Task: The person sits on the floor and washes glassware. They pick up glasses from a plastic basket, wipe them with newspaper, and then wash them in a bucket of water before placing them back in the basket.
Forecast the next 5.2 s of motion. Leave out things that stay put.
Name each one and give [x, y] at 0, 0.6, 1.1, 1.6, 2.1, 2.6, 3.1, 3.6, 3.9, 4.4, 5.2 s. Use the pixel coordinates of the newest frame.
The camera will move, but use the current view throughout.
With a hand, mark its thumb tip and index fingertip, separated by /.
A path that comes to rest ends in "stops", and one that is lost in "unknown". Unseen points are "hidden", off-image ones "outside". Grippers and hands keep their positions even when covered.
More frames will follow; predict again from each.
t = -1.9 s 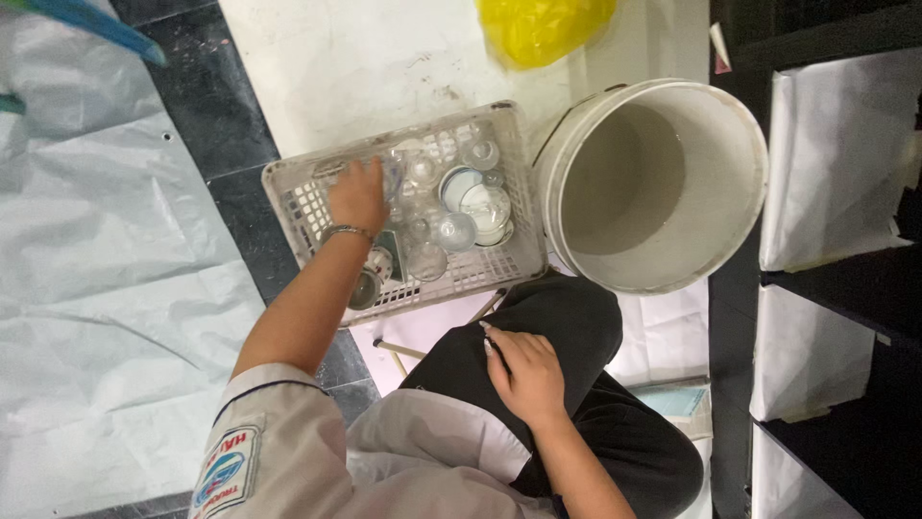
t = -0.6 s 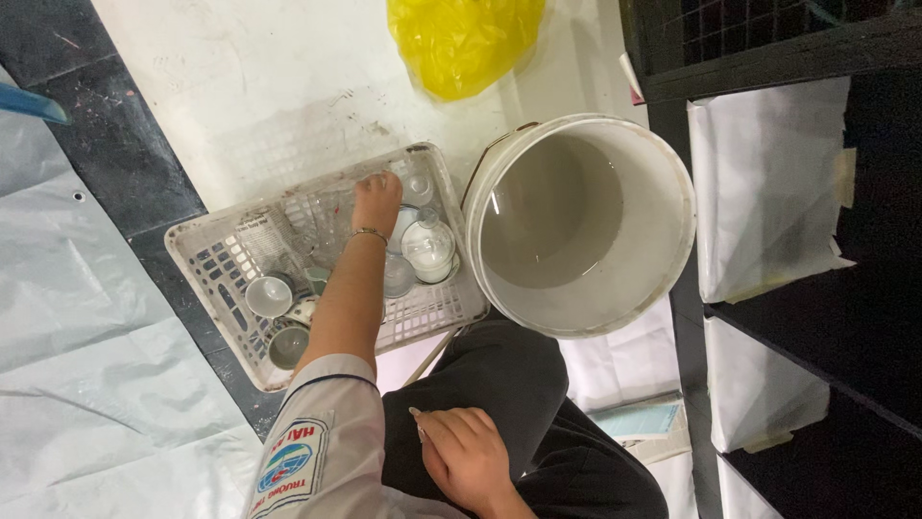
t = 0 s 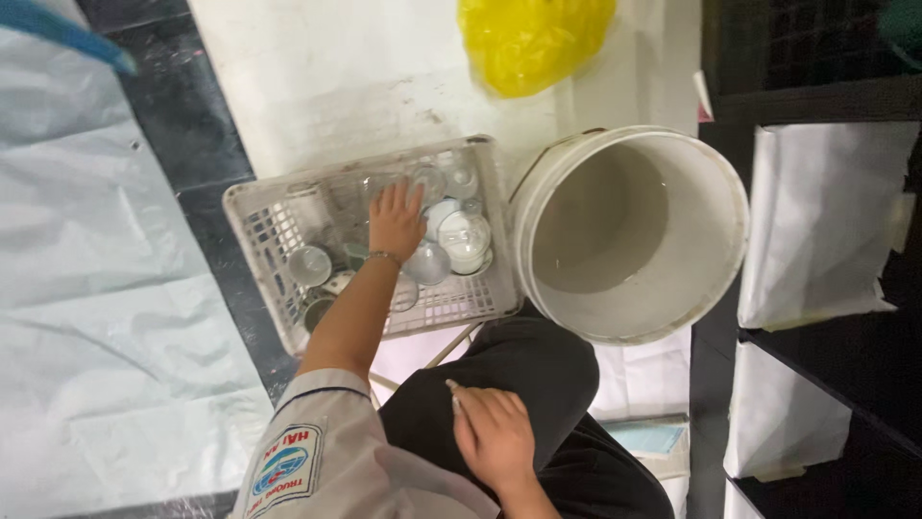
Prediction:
blue and white ceramic cup: [308, 265] [316, 260] [316, 265] [463, 250] [474, 230] [472, 227] [467, 225] [476, 233] stops
white spotted mug: [340, 284] [340, 284] [340, 284] [340, 284] [340, 284] [340, 284] [340, 284] [340, 284] [340, 284] [340, 284] [352, 263]
left hand: [422, 221]/[418, 186] [342, 268]/[313, 235] [348, 270]/[315, 230] [468, 264]/[449, 213] [485, 239]/[486, 220] [484, 239]/[484, 224] [481, 238]/[482, 222] [473, 279]/[481, 264] [390, 257]/[395, 246] [356, 246]/[328, 240] [361, 259]/[348, 267]
right hand: [458, 403]/[454, 385] [458, 409]/[456, 392] [457, 406]/[456, 387] [462, 399]/[461, 380] [468, 396]/[466, 376] [469, 393]/[469, 376] [473, 395]/[471, 374] [481, 382]/[479, 365] stops

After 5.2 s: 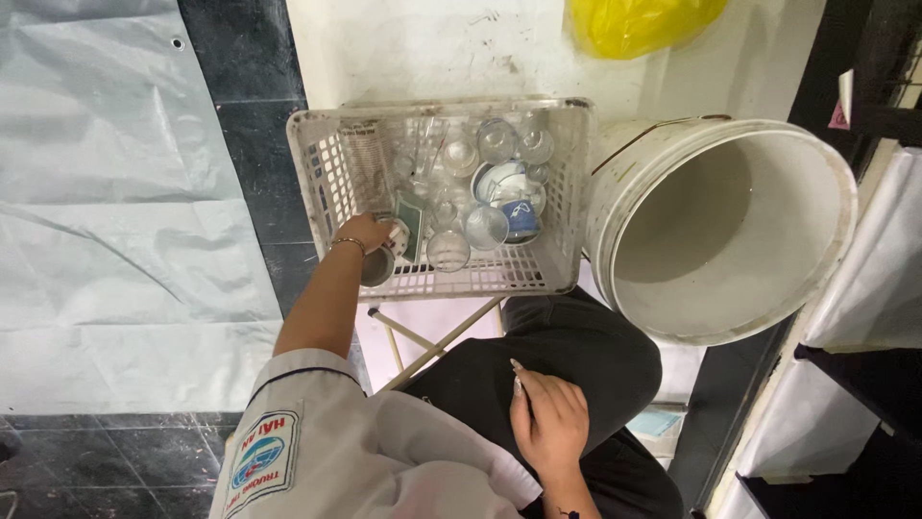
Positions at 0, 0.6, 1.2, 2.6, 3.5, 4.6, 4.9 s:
striped ceramic cup: [376, 265] [376, 265] [376, 265] [395, 255] [414, 241] [431, 224] [438, 221]
white spotted mug: [393, 234] [410, 232] [410, 232] [410, 232] [410, 232] [435, 199] [440, 195]
left hand: [391, 223]/[376, 228] [367, 244]/[367, 230] [368, 218]/[357, 215] [372, 230]/[392, 217] [395, 232]/[393, 209] [408, 219]/[402, 195] [413, 220]/[406, 194]
right hand: [519, 385]/[520, 370] [518, 380]/[518, 367] [520, 382]/[523, 366] [519, 370]/[522, 351] [468, 275]/[467, 258] stops

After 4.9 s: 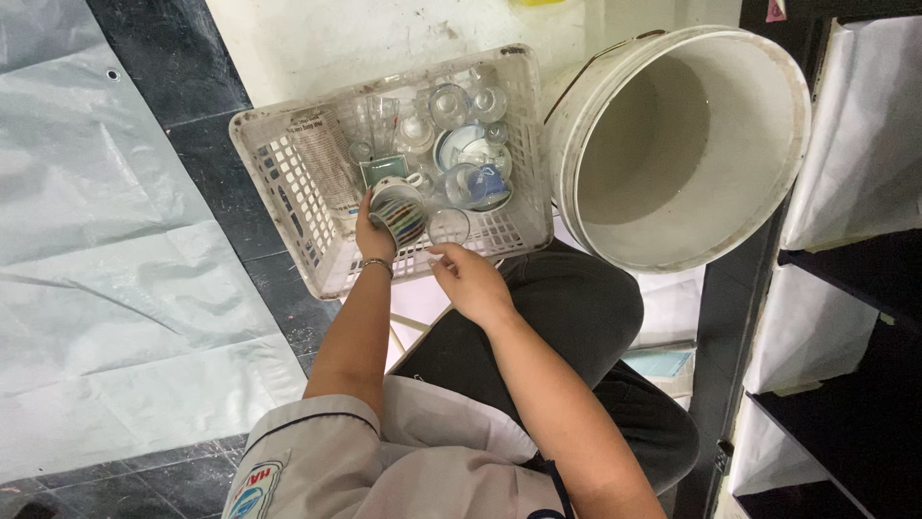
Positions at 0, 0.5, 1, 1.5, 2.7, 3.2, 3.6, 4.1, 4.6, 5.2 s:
striped ceramic cup: [398, 218] [398, 222] [400, 208] [404, 210] outside stops
large clear glass: hidden [329, 163] [329, 163] [329, 163] [315, 157] [323, 164] [319, 165] [318, 186] [299, 193] outside
newspaper sheet: [324, 161] [324, 161] [324, 161] [324, 161] [316, 158] [323, 165] [318, 166] [318, 185] [297, 188] outside
left hand: [386, 216]/[373, 190] [380, 222]/[372, 197] [378, 222]/[368, 197] [391, 220]/[366, 201] [326, 179]/[300, 149] [310, 159]/[311, 121] [308, 160]/[303, 127] [335, 194]/[313, 170] [316, 203]/[312, 203] outside
right hand: [434, 267]/[433, 250] [438, 261]/[438, 246] [438, 258]/[438, 246] [436, 264]/[435, 248] [428, 274]/[425, 258] [421, 269]/[419, 254] [427, 272]/[426, 256] [432, 272]/[431, 253] [447, 293]/[449, 268] outside/[593, 516]

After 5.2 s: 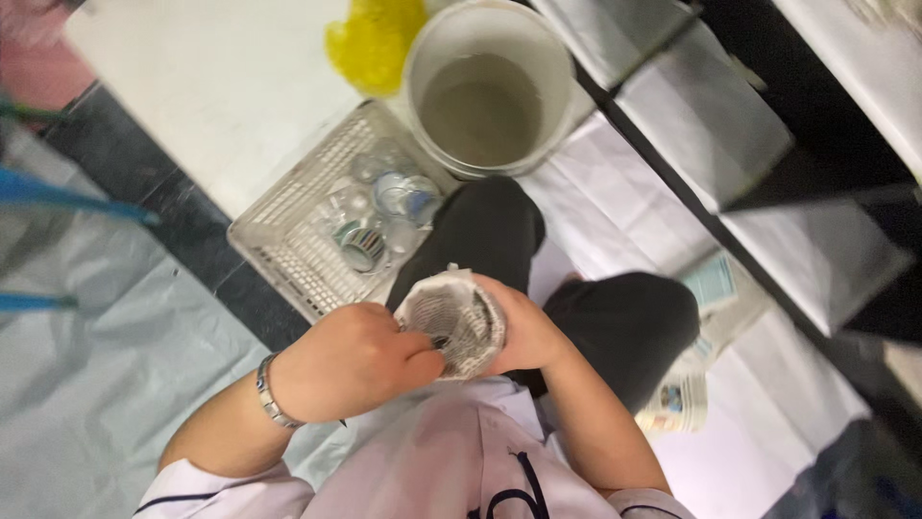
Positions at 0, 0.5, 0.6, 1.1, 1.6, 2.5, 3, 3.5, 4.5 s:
large clear glass: [452, 326] [581, 300] [586, 292] [591, 264] [591, 278] [584, 279] [595, 288] [588, 278] hidden
newspaper sheet: [452, 326] [584, 301] [588, 292] [591, 264] [591, 278] [589, 285] [605, 268] [591, 259] [638, 205]
left hand: [414, 377]/[416, 368] [582, 326]/[557, 317] [586, 308]/[573, 305] [579, 262]/[573, 261] [581, 305]/[584, 274] [569, 298]/[567, 293] [587, 329]/[594, 318] [545, 293]/[545, 229] [554, 214]/[590, 216]
right hand: [464, 375]/[453, 281] [557, 329]/[614, 279] [560, 320]/[617, 273] [561, 295]/[618, 248] [554, 303]/[615, 263] [557, 310]/[612, 270] [556, 312]/[622, 274] [569, 305]/[638, 276] [634, 281]/[622, 253]

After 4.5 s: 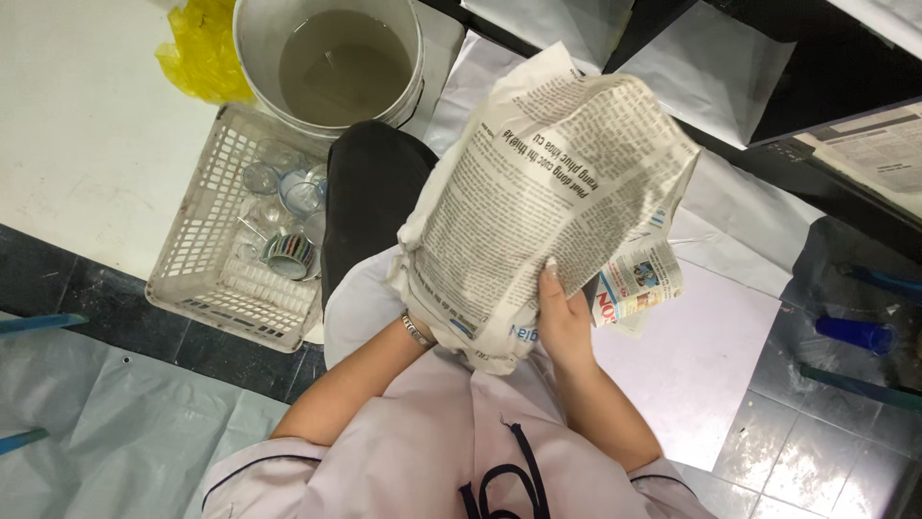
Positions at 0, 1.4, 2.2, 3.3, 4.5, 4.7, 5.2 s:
large clear glass: hidden [303, 333] [287, 374] [323, 362] [301, 373] [312, 351] [312, 351]
newspaper sheet: [533, 202] [617, 210] [592, 233] [541, 223] [600, 236] [607, 263] [585, 265]
left hand: [457, 233]/[498, 224] [368, 377]/[261, 297] [295, 398]/[260, 392] [354, 364]/[334, 376] [342, 361]/[325, 355] [387, 346]/[377, 300] [514, 291]/[511, 302]
right hand: [550, 273]/[538, 249] [646, 268]/[636, 249] [621, 282]/[614, 266] [569, 270]/[572, 251] [621, 305]/[613, 282] [621, 320]/[617, 287] [629, 336]/[667, 279]

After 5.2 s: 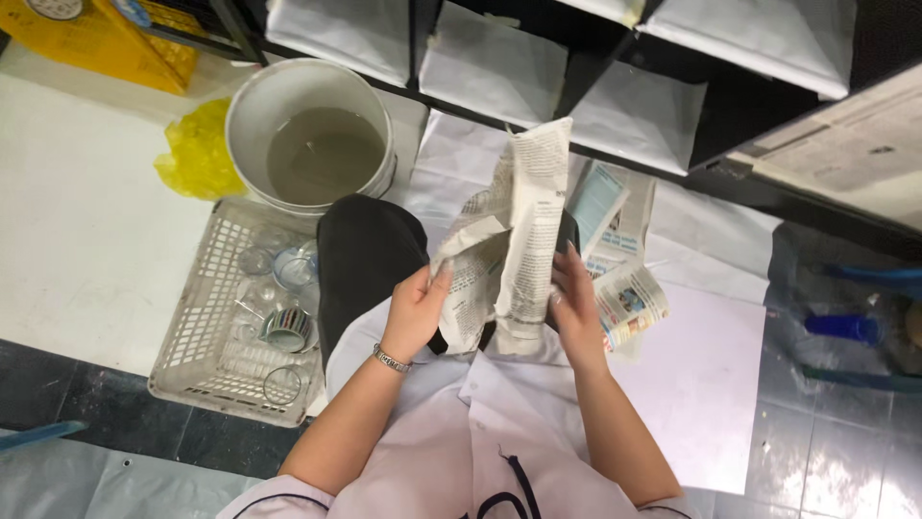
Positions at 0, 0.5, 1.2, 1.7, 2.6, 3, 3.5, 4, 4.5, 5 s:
newspaper sheet: [504, 245] [457, 208] [482, 250] [492, 242] [515, 316] [531, 295] [516, 258] [486, 214] [467, 206] [478, 208]
left hand: [450, 273]/[451, 286] [427, 253]/[448, 257] [408, 286]/[424, 283] [384, 262]/[391, 271] [426, 231]/[426, 224] [406, 218]/[398, 200] [393, 227]/[404, 232] [352, 263]/[370, 249] [347, 269]/[367, 251] [392, 259]/[403, 230]
right hand: [546, 296]/[572, 250] [553, 271]/[568, 246] [557, 209]/[593, 186] [615, 267]/[615, 254] [640, 254]/[657, 240] [662, 239]/[680, 225] [606, 197]/[642, 154] [516, 336]/[499, 287] [509, 291]/[499, 277] [551, 277]/[544, 270]

